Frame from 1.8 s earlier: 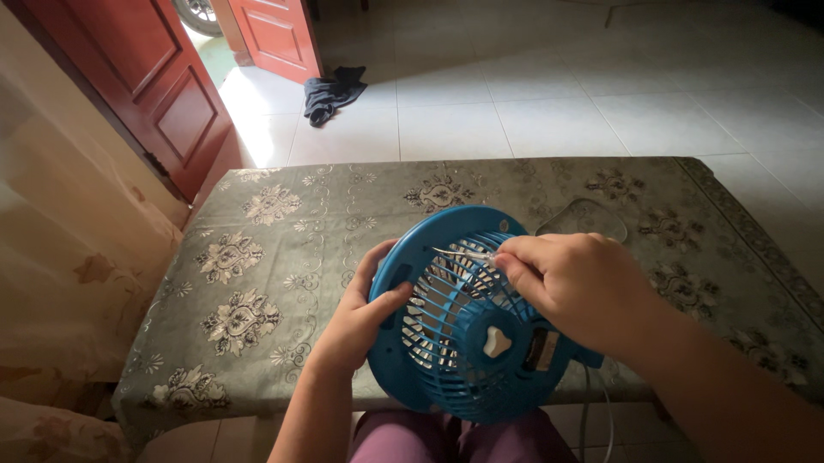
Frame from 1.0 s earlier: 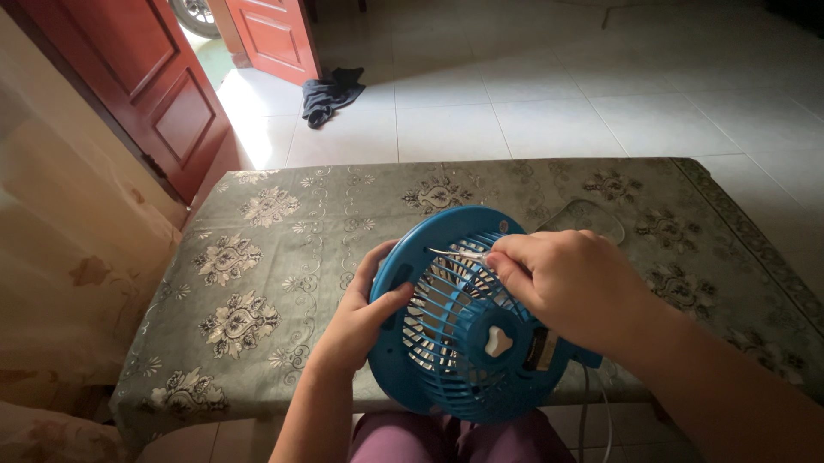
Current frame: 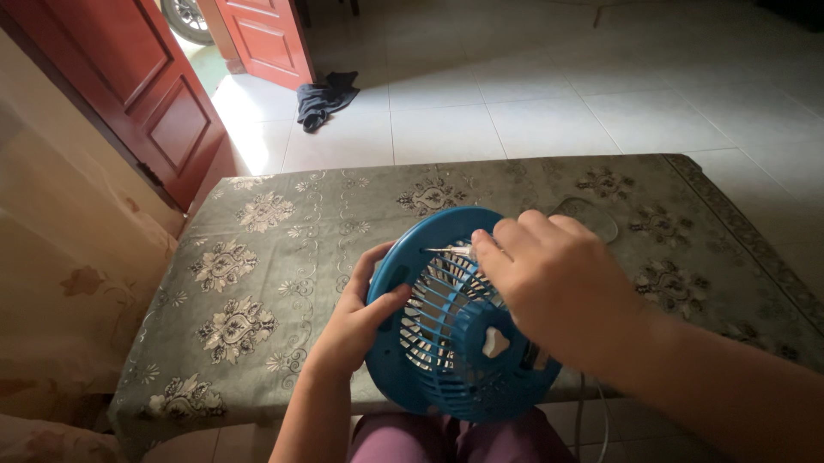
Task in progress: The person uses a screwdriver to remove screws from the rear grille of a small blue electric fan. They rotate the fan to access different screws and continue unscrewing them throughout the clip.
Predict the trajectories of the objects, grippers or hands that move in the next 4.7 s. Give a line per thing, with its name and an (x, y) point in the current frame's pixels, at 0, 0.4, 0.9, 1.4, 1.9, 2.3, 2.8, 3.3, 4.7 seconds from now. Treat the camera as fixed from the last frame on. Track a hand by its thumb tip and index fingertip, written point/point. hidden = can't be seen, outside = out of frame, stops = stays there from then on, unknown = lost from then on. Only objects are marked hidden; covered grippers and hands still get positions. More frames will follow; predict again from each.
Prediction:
right hand: (503, 274)/(483, 233) (492, 297)/(465, 248) (471, 276)/(464, 232) (464, 276)/(473, 231) (458, 273)/(458, 223) (451, 270)/(469, 224) (494, 281)/(460, 246) (500, 282)/(467, 244) (493, 284)/(492, 256)

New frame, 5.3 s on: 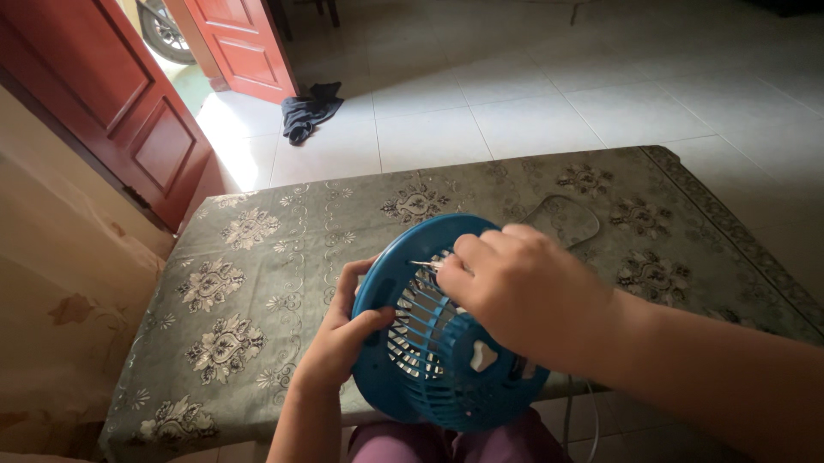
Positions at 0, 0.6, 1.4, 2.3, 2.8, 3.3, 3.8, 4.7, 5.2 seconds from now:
clear-handled screwdriver: (439, 265) (434, 264) (462, 259) (460, 263) (447, 258) (447, 261) (463, 254) (451, 250) (448, 255)
right hand: (468, 295)/(453, 268) (465, 317)/(457, 268) (462, 285)/(456, 244) (485, 278)/(463, 254) (466, 275)/(471, 263) (487, 292)/(463, 258) (454, 273)/(453, 239) (461, 256)/(463, 240) (485, 269)/(445, 240)

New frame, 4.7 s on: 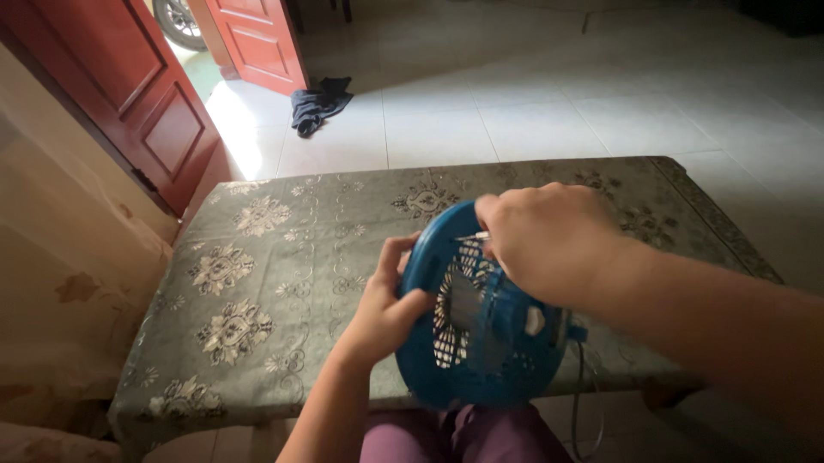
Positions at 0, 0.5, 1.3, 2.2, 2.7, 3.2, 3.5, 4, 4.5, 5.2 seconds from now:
right hand: (495, 242)/(496, 226) (520, 254)/(483, 224) (519, 246)/(489, 224) (517, 261)/(505, 237) (515, 276)/(488, 242) (505, 254)/(501, 235) (506, 259)/(494, 240) (505, 267)/(504, 242) (518, 240)/(496, 217) (520, 248)/(494, 219)

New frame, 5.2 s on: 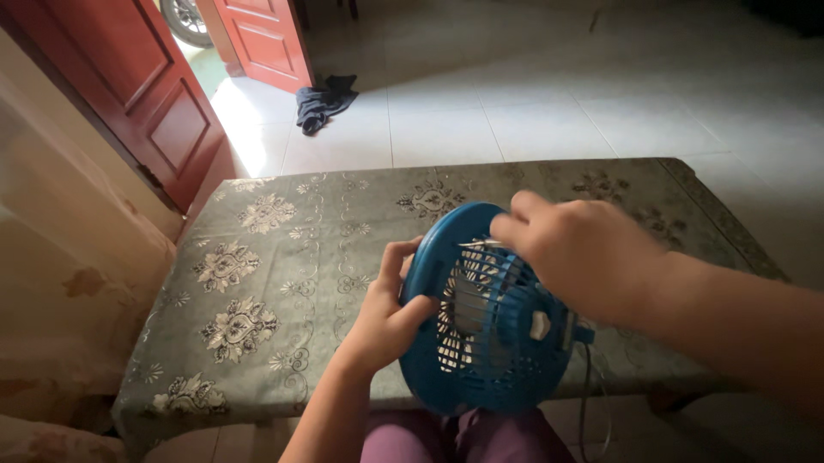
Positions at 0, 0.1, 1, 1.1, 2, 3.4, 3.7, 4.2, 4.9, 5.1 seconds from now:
small blue electric fan: (487, 307) (485, 308) (483, 303) (475, 303) (470, 319) (469, 269) (464, 271) (454, 278) (455, 285) (455, 287)
clear-handled screwdriver: (493, 243) (494, 235) (536, 227) (569, 219) (595, 263) (588, 276) (586, 275) (576, 274) (583, 281) (581, 282)
left hand: (431, 301)/(425, 241) (427, 303)/(423, 244) (416, 293)/(412, 236) (402, 296)/(402, 239) (387, 280)/(397, 259) (419, 197)/(407, 201) (409, 205)/(397, 206) (388, 221)/(377, 219) (385, 234)/(375, 227) (385, 242)/(377, 232)
right hand: (526, 253)/(500, 223) (529, 247)/(510, 225) (545, 249)/(547, 229) (562, 227)/(563, 207) (570, 259)/(568, 254) (570, 261)/(563, 253) (566, 263)/(561, 250) (557, 263)/(555, 248) (560, 269)/(559, 249) (559, 271)/(559, 250)

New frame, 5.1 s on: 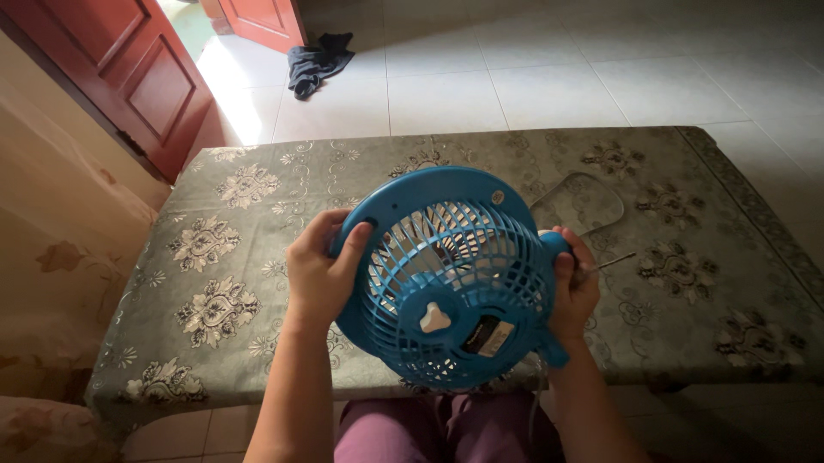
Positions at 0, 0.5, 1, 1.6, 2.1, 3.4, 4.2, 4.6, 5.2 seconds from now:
small blue electric fan: (445, 277) (449, 289) (454, 299) (453, 297) (451, 297) (454, 296) (461, 292) (463, 296) (472, 303)
clear-handled screwdriver: (588, 271) (589, 261) (550, 256) (477, 251) (456, 254) (450, 260) (460, 226) (472, 232) (493, 237)
left hand: (365, 226)/(357, 215) (371, 264)/(376, 217) (375, 270)/(390, 220) (373, 262)/(390, 223) (372, 261)/(391, 224) (382, 263)/(395, 223) (408, 273)/(416, 211) (430, 259)/(427, 212) (440, 283)/(437, 214)
right hand: (564, 260)/(564, 235) (559, 254)/(572, 240) (579, 288)/(576, 256) (497, 278)/(495, 244) (472, 290)/(467, 250) (486, 309)/(456, 261) (502, 253)/(467, 221) (511, 264)/(478, 228) (527, 256)/(524, 218)

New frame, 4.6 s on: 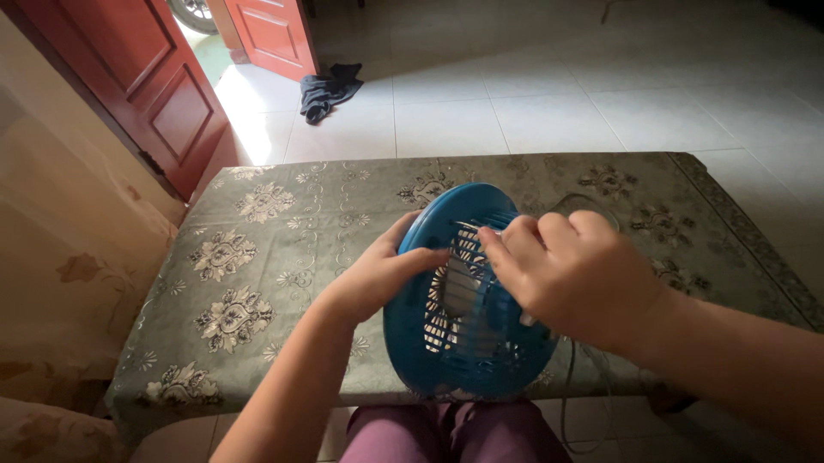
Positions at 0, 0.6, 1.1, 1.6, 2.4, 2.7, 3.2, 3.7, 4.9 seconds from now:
clear-handled screwdriver: (480, 230) (498, 236) (506, 239) (501, 231) (507, 246) (490, 244) (497, 246) (483, 234) (493, 235)
left hand: (442, 256)/(438, 217) (450, 278)/(448, 218) (442, 282)/(439, 220) (438, 282)/(439, 225) (440, 286)/(438, 222) (444, 287)/(439, 226) (444, 295)/(439, 224) (444, 281)/(436, 218) (432, 284)/(436, 225)
right hand: (514, 258)/(486, 227) (528, 252)/(525, 219) (509, 252)/(513, 227) (520, 250)/(519, 235) (534, 265)/(493, 233) (527, 301)/(507, 247) (520, 279)/(504, 233) (535, 284)/(527, 266) (506, 258)/(524, 248)

